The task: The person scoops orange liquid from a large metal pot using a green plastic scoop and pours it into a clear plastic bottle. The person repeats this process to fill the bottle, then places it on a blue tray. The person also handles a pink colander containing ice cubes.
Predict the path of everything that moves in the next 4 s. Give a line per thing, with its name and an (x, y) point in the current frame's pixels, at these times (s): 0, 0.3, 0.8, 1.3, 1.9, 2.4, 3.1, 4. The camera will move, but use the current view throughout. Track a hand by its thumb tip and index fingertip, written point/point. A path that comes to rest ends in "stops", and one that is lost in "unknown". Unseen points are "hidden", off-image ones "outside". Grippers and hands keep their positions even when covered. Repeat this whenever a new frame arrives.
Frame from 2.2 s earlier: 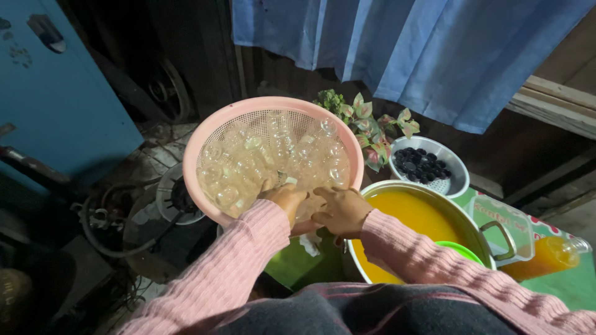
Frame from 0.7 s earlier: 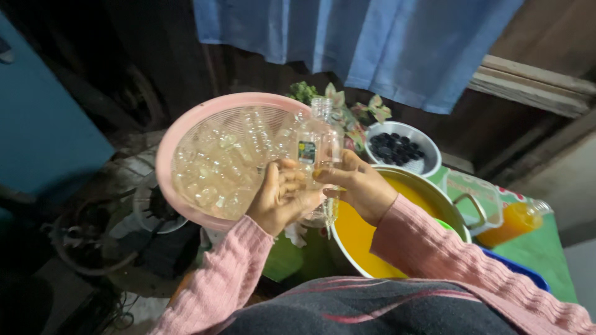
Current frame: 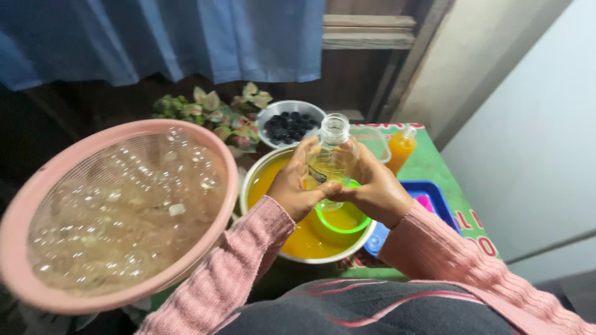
clear plastic bottle: (332, 160) (395, 155) (461, 155) (447, 177) (420, 206) (421, 207) (400, 218) (424, 206)
left hand: (337, 187)/(317, 139) (400, 186)/(380, 137) (475, 180)/(449, 138) (446, 198)/(427, 161) (419, 191)/(405, 176) (406, 207)/(401, 215) (394, 209)/(389, 216) (397, 220)/(387, 236)
right hand: (329, 197)/(332, 138) (390, 194)/(393, 138) (475, 188)/(463, 130) (451, 175)/(443, 157) (420, 202)/(417, 182) (423, 202)/(420, 180) (402, 227)/(389, 198) (421, 200)/(419, 180)

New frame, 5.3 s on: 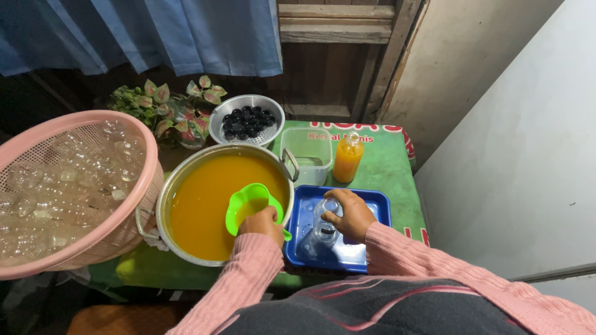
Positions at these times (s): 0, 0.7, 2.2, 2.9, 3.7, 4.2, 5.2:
clear plastic bottle: (326, 221) (328, 220) (330, 217) (338, 220) (338, 219) (341, 222) (339, 225)
green plastic scoop: (252, 208) (256, 207) (253, 167) (282, 183) (301, 189) (314, 190) (314, 192)
left hand: (278, 224)/(275, 216) (252, 202)/(248, 206) (227, 174)/(231, 175) (256, 186)/(255, 195) (278, 182)/(265, 197) (296, 180)/(279, 191) (302, 179)/(296, 187)
right hand: (324, 216)/(326, 197) (324, 215)/(329, 196) (318, 225)/(345, 190) (330, 228)/(348, 190) (337, 227)/(348, 196) stops

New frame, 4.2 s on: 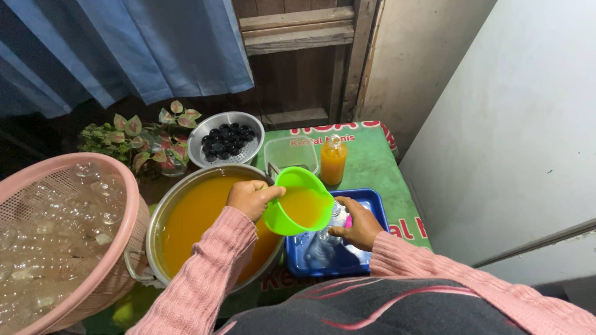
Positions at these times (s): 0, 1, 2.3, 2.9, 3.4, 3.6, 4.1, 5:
green plastic scoop: (299, 201) (299, 202) (294, 202) (294, 199) (295, 180) (292, 179) stops
left hand: (281, 191)/(266, 205) (287, 189)/(282, 198) (281, 190)/(273, 202) (282, 186)/(274, 196) (277, 161)/(272, 173) (276, 160)/(271, 168) (273, 155)/(271, 164) (275, 155)/(272, 162)
right hand: (330, 231)/(336, 199) (330, 233)/(336, 201) (334, 238)/(342, 197) (327, 229)/(334, 196) (328, 223)/(337, 183) stops

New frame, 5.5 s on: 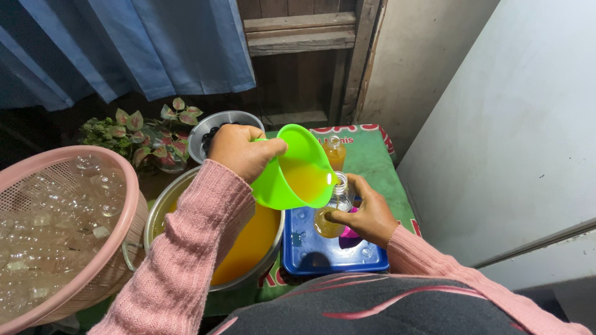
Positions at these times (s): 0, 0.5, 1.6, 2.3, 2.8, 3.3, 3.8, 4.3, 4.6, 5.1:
clear plastic bottle: (332, 208) (332, 208) (332, 212) (332, 210) (334, 208) (331, 211) (332, 216) (331, 220) stops
green plastic scoop: (294, 167) (295, 166) (297, 168) (297, 167) (295, 178) (293, 182) (291, 194) (291, 197) (292, 194) (289, 191)
left hand: (282, 147)/(274, 156) (283, 146)/(274, 153) (284, 148)/(276, 153) (284, 147)/(276, 152) (269, 164)/(265, 175) (267, 171)/(264, 182) (269, 184)/(258, 201) (272, 184)/(261, 201) (273, 181)/(265, 197) (276, 177)/(270, 189)
right hand: (329, 216)/(340, 176) (328, 215)/(339, 176) (328, 217)/(339, 179) (329, 216)/(339, 177) (332, 214)/(344, 178) (329, 218)/(339, 183) (328, 222)/(340, 186) (327, 225)/(339, 191) (326, 226)/(339, 190) (329, 231)/(339, 194)

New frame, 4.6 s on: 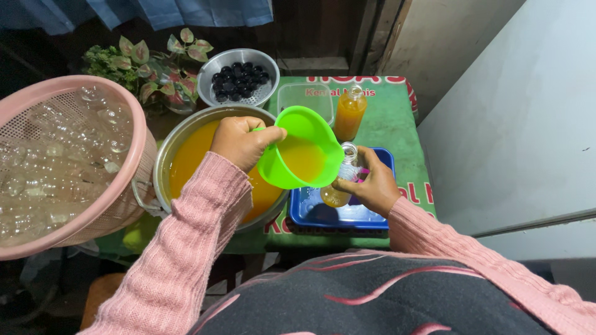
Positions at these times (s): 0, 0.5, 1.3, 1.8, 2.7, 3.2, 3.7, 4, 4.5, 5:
left hand: (281, 133)/(271, 149) (284, 128)/(277, 141) (289, 132)/(282, 139) (288, 130)/(281, 139) (291, 126)/(285, 131) (293, 126)/(285, 131) (295, 125)/(284, 126) (297, 125)/(286, 125) stops
right hand: (334, 185)/(352, 148) (336, 190)/(352, 152) (333, 197)/(345, 159) stops

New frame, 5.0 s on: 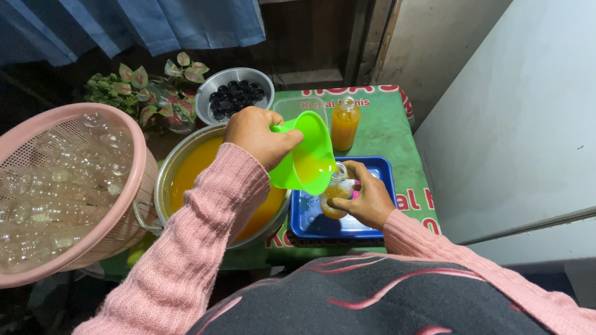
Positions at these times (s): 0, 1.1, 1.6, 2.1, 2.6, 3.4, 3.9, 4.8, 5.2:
green plastic scoop: (304, 154) (306, 155) (307, 155) (307, 155) (307, 156) (309, 157) (311, 157) (316, 158) (322, 158)
left hand: (297, 135)/(283, 133) (300, 136)/(286, 135) (301, 136)/(285, 135) (303, 136)/(289, 135) (303, 138)/(288, 129) (304, 138)/(290, 125) (308, 141)/(293, 126) (315, 145)/(300, 129) (320, 147)/(305, 152)

